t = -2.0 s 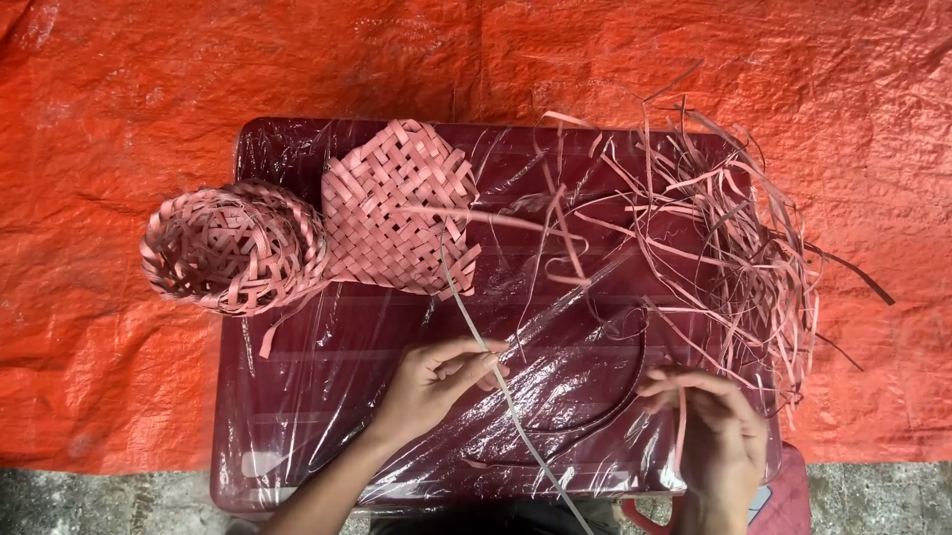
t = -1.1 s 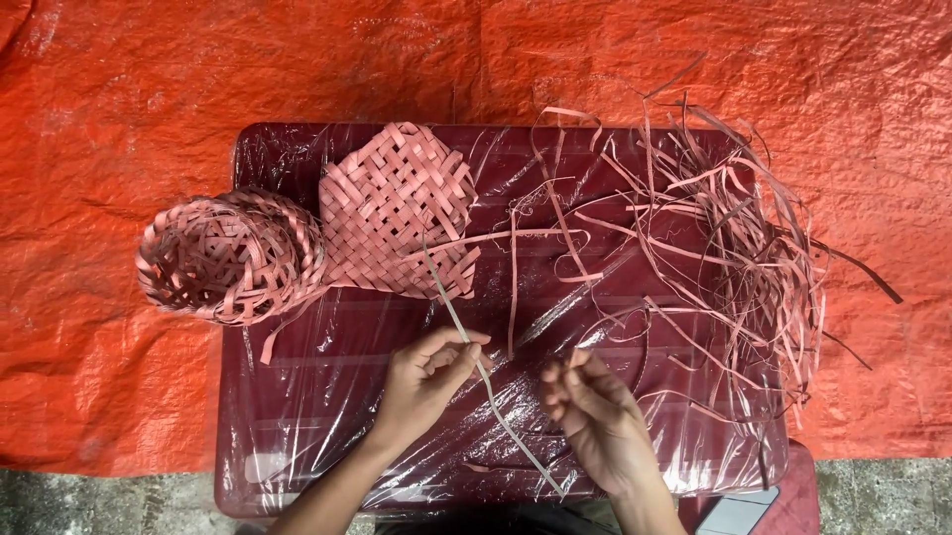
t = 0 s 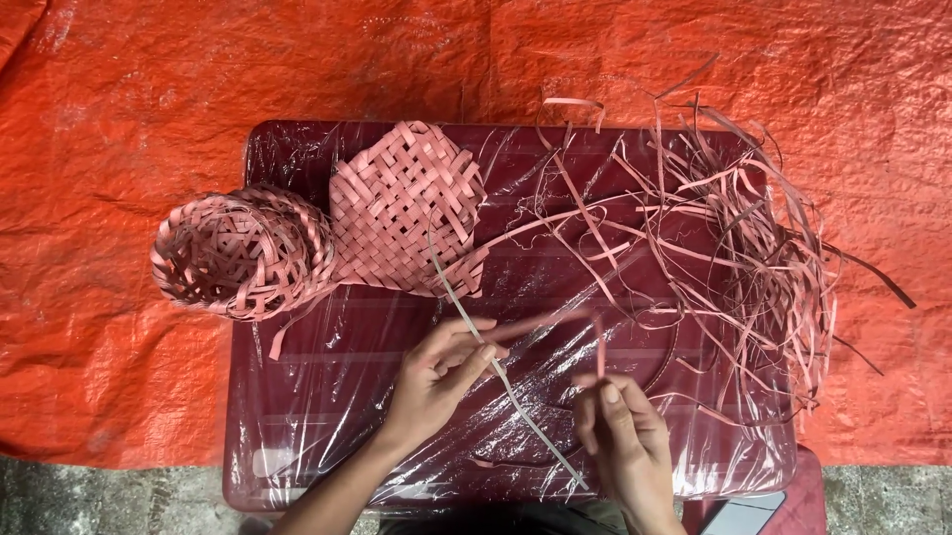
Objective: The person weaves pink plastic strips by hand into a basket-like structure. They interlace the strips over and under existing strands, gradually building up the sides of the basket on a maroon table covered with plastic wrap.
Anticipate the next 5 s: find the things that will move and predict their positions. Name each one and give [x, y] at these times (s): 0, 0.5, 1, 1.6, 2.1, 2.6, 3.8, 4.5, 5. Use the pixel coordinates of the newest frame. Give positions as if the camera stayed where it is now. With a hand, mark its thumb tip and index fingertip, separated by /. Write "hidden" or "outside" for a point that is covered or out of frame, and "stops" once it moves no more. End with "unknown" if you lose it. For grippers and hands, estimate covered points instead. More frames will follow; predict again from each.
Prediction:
pale grey-white strip: [497, 366] [501, 363] [506, 362] [504, 366] [509, 370] [518, 383] [519, 391] [510, 396] [511, 394]
pink plastic strip: [601, 357] [559, 373] [498, 388] [495, 390] [495, 384] [508, 392] [512, 390] [501, 389] [504, 390]
pink strip with dark end: hidden hidden hidden hidden [523, 463] [523, 463] [523, 463] [590, 414] [610, 413]
left hand: [487, 358]/[491, 331] [484, 356]/[487, 349] [486, 356]/[483, 355] [491, 361]/[482, 322] [495, 363]/[501, 347] [509, 380]/[519, 360] [516, 390]/[519, 357] [501, 383]/[507, 370] [504, 386]/[509, 372]
right hand: [609, 395]/[576, 385] [569, 402]/[560, 401] [509, 421]/[503, 428] [506, 457]/[493, 443] [551, 430]/[551, 399] [581, 399]/[578, 362] [542, 384]/[539, 358] [582, 437]/[587, 427] [624, 428]/[611, 417]

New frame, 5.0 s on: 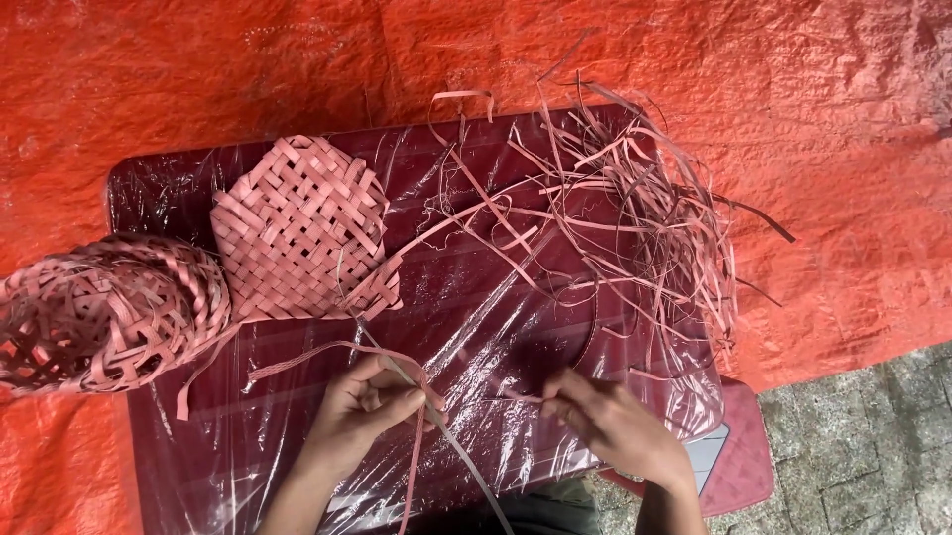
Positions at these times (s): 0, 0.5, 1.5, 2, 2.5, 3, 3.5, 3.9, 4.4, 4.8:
pale grey-white strip: [430, 407] [440, 395] [447, 398] [456, 406] [451, 406] [445, 402] [441, 400] [443, 398] [438, 388] [445, 384]
pink plastic strip: [422, 404] [430, 396] [437, 398] [446, 407] [439, 407] [430, 403] [424, 401] [425, 401] [419, 405] [433, 386]
pink plastic strip: hidden [698, 174] [702, 177] [727, 180] [680, 248] [643, 296] [612, 341] [555, 388] [448, 331] [473, 326]
pink strip with dark end: [538, 400] [568, 340] stops
left hand: [422, 400]/[425, 385] [430, 391]/[437, 376] [435, 393]/[441, 381] [446, 398]/[452, 389] [440, 396]/[444, 386] [433, 387]/[438, 379] [428, 383]/[434, 358] [431, 382]/[430, 350] [436, 388]/[427, 342] [437, 383]/[429, 367]
right hand: [555, 411]/[541, 403] [582, 358]/[577, 342] [712, 174]/[703, 196] [741, 185]/[726, 182] [690, 274]/[682, 267] [660, 322]/[647, 303] [646, 356]/[619, 345] [619, 422]/[580, 394] [479, 369]/[456, 348] [496, 358]/[518, 414]

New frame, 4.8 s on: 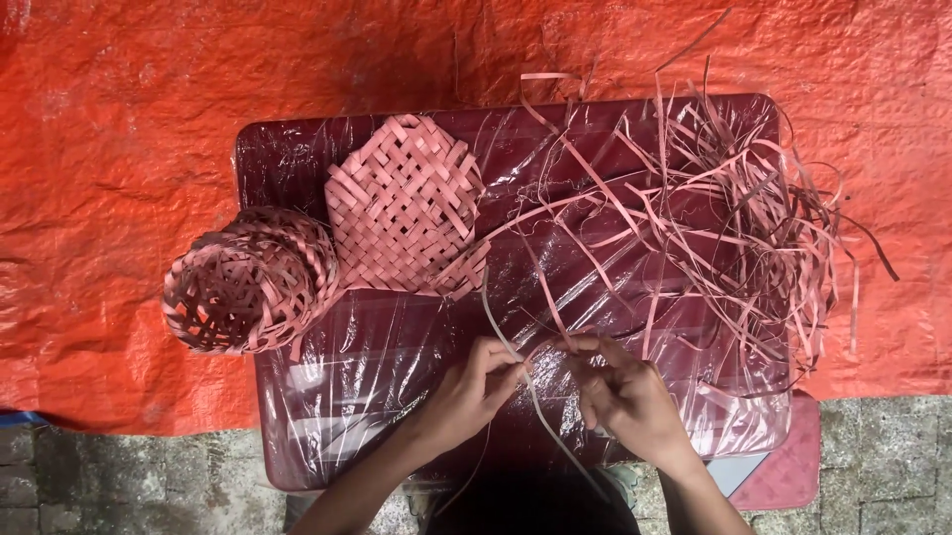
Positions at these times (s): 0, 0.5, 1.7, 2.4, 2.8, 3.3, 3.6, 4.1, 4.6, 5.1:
pale grey-white strip: [528, 377] [534, 374] [538, 402] [540, 402] [540, 402] [531, 408] [538, 405] [540, 388] stops
pink plastic strip: [516, 377] [525, 368] [530, 397] [534, 405] [535, 403] [528, 413] [528, 413] [525, 397] stops
pink plastic strip: [568, 342] [557, 346] [554, 389] [538, 392] [532, 384] [522, 392] [525, 392] [525, 372] stops
left hand: [522, 378]/[513, 358] [518, 368]/[521, 332] [532, 403]/[531, 382] [538, 403]/[538, 382] [533, 401]/[533, 388] [528, 406]/[522, 395] [529, 407]/[529, 391] [530, 387]/[520, 361] [531, 392]/[527, 384] [535, 390]/[532, 350]
right hand: [584, 371]/[597, 424] [592, 378]/[572, 356] [619, 420]/[592, 395] [556, 410]/[545, 402] [557, 416]/[538, 400] [547, 408]/[531, 403] [536, 412]/[538, 408] [537, 387]/[530, 378] [549, 394]/[540, 389] [543, 391]/[538, 386]

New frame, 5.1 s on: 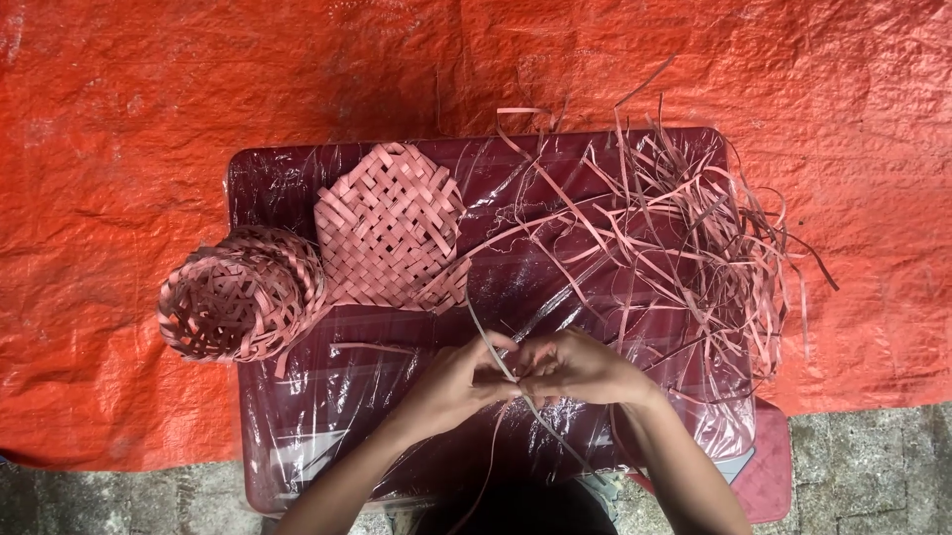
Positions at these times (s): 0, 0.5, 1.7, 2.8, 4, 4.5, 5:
pale grey-white strip: [521, 389] [514, 380] [510, 413] [518, 427] [521, 410] [514, 404] [512, 391]
pink plastic strip: [506, 401] [497, 394] [496, 420] [503, 432] [506, 421] [496, 414] [500, 398]
pink plastic strip: [506, 377] [503, 367] [496, 395] [497, 408] [507, 394] [505, 385] [506, 374]
pink plastic strip: hidden hidden [642, 290] [586, 483] [533, 391] [554, 378] [520, 384]
left hand: [514, 392]/[511, 355] [507, 383]/[509, 371] [504, 410]/[509, 402] [510, 421]/[515, 411] [517, 407]/[521, 402] [505, 399]/[513, 390] [506, 388]/[511, 383]
right hand: [522, 393]/[517, 388] [513, 371]/[520, 363] [647, 318]/[645, 312] [644, 508]/[617, 495] [573, 415]/[531, 401] [591, 394]/[584, 381] [539, 401]/[526, 396]

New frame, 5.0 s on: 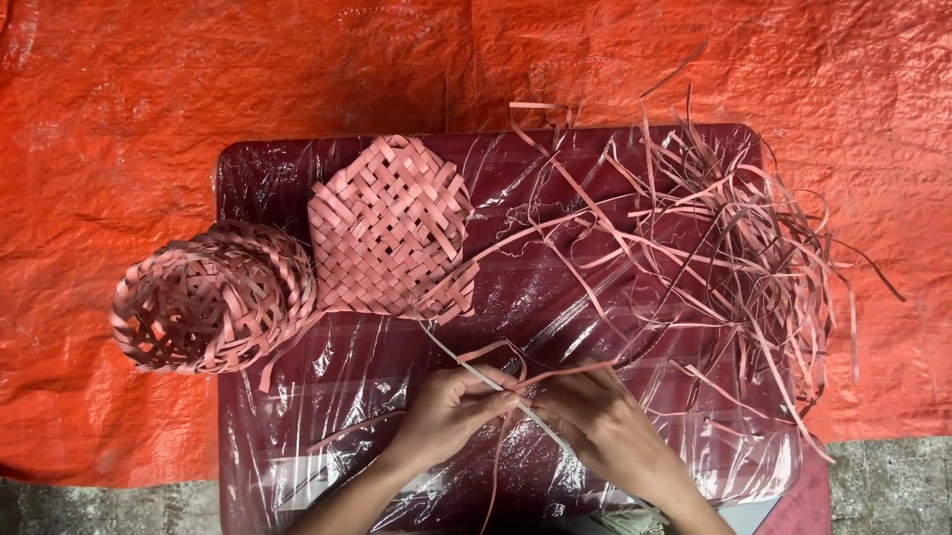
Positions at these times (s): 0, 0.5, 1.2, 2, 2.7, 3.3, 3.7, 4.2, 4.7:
pale grey-white strip: [522, 406] [527, 405] [526, 416] [528, 417] [524, 401] [517, 392] stops
pink plastic strip: [515, 386] [519, 378] [516, 397] [519, 397] [520, 394] [519, 393] [521, 391] [502, 384] [491, 383]
pink plastic strip: [531, 398] [540, 404] [522, 418] [525, 414] [525, 409] [524, 400] [525, 398] [526, 393] [523, 390]
left hand: [515, 402]/[521, 396] [513, 399]/[521, 392] [518, 412]/[518, 408] [524, 408]/[524, 405] [521, 399]/[522, 400] [517, 407]/[518, 389] [518, 403]/[501, 374] [523, 406]/[471, 333] [493, 408]/[486, 364]
right hand: [553, 418]/[539, 413] [565, 406]/[567, 395] [543, 413]/[539, 421] [558, 417]/[551, 410] [535, 431]/[533, 415] [530, 422]/[528, 408] [527, 420]/[526, 404] [524, 413]/[526, 401] [519, 410]/[527, 401]

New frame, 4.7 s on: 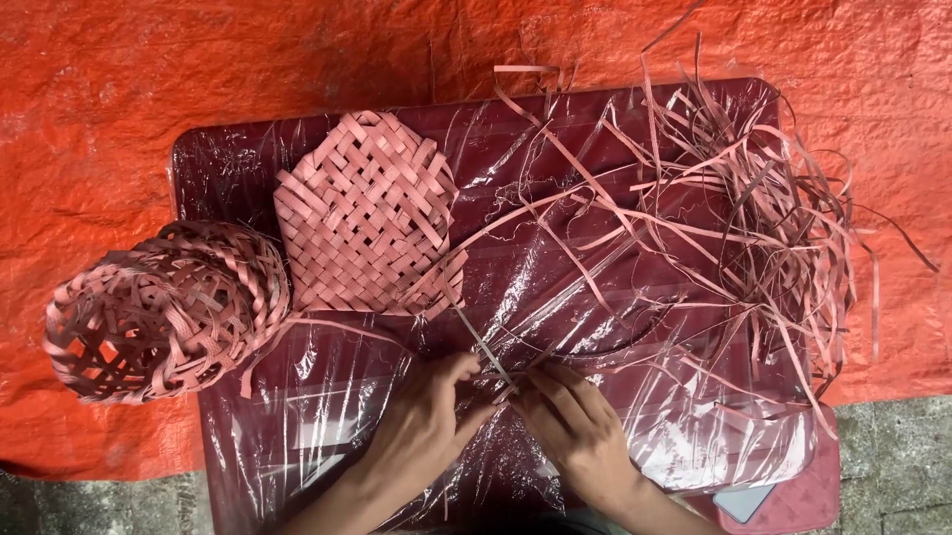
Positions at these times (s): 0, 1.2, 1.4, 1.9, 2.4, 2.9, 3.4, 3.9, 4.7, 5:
left hand: [487, 407]/[476, 361] [466, 418]/[486, 403] [467, 418]/[490, 400] [475, 411]/[496, 396] [489, 408]/[493, 394] [492, 414]/[493, 393] [482, 414]/[497, 396] [499, 424]/[501, 408] [482, 433]/[495, 411] [478, 434]/[498, 407]
right hand: [514, 407]/[522, 398] [516, 405]/[523, 393] [528, 411]/[521, 397] [536, 404]/[527, 392] stops

